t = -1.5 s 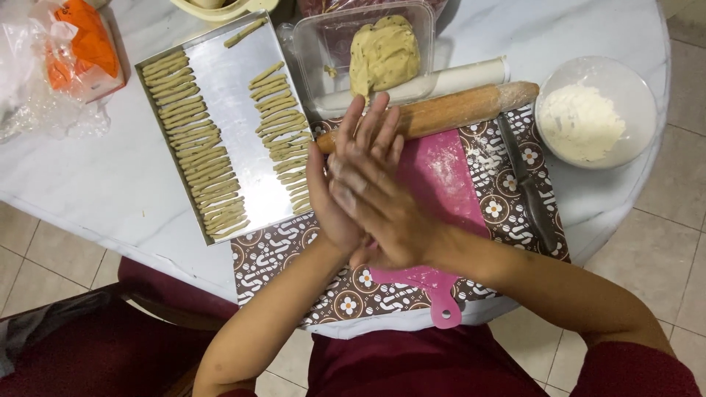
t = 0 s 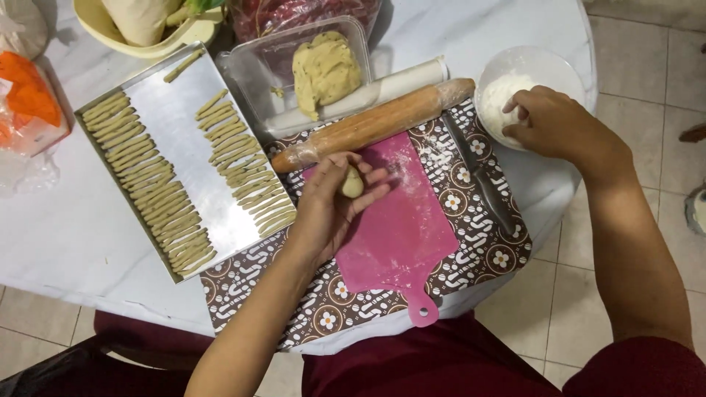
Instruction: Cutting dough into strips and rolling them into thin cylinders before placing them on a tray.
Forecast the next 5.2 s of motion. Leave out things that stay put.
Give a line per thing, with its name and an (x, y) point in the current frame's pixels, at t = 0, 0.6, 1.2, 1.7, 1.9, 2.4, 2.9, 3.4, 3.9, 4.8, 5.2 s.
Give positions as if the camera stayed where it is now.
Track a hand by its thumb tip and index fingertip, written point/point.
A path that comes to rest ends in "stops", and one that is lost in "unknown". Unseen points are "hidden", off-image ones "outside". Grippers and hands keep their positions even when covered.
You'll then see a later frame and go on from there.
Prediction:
small ball of dough: (352, 183) (336, 179) (321, 175) (323, 177) (324, 175) (323, 174) (347, 168) (382, 212) (379, 211) hidden hidden
left hand: (343, 159)/(357, 158) (340, 163)/(344, 154) (310, 151)/(325, 147) (313, 153)/(329, 148) (314, 152)/(328, 146) (315, 153)/(328, 144) (363, 186)/(349, 154) (378, 238)/(378, 187) (375, 233)/(369, 202) (395, 217)/(397, 194) (325, 208)/(315, 156)
right hand: (508, 132)/(507, 120) (479, 118)/(480, 117) (395, 225)/(383, 208) (370, 225)/(367, 188) (375, 287)/(362, 236) (386, 246)/(391, 209) (393, 284)/(387, 253) (403, 222)/(396, 200) (387, 227)/(378, 190) (449, 173)/(455, 124) (373, 254)/(353, 209)

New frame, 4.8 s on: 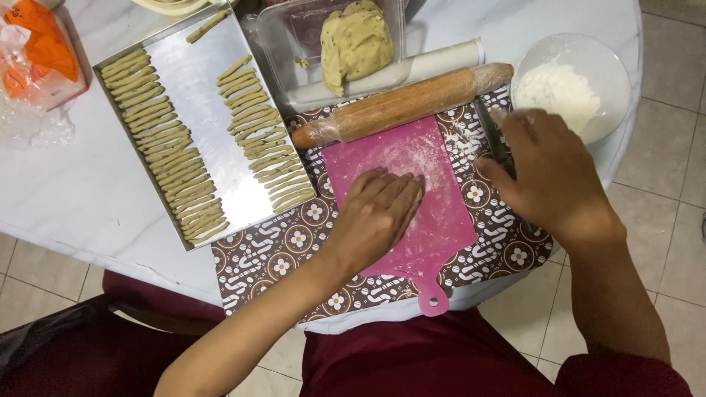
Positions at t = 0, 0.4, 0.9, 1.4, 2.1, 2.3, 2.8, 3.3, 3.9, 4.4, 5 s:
small ball of dough: hidden hidden (393, 199) (395, 195) (393, 199) (393, 200) (392, 196) (396, 206) (401, 217) (387, 194) (400, 195)
left hand: (417, 205)/(421, 181) (349, 189)/(343, 134) (344, 178)/(346, 139) (340, 178)/(342, 141) (292, 172)/(286, 125) (297, 171)/(294, 125) (305, 170)/(300, 127) (300, 171)/(295, 126) (309, 170)/(305, 126) (305, 169)/(302, 126) (361, 175)/(355, 136)
right hand: (478, 164)/(491, 112) (390, 241)/(374, 192) (392, 206)/(387, 178) (398, 216)/(392, 188) (360, 207)/(340, 170) (397, 205)/(401, 186) (392, 223)/(387, 188) (352, 238)/(340, 192) (404, 231)/(401, 207) (370, 224)/(363, 169) (435, 205)/(432, 159)

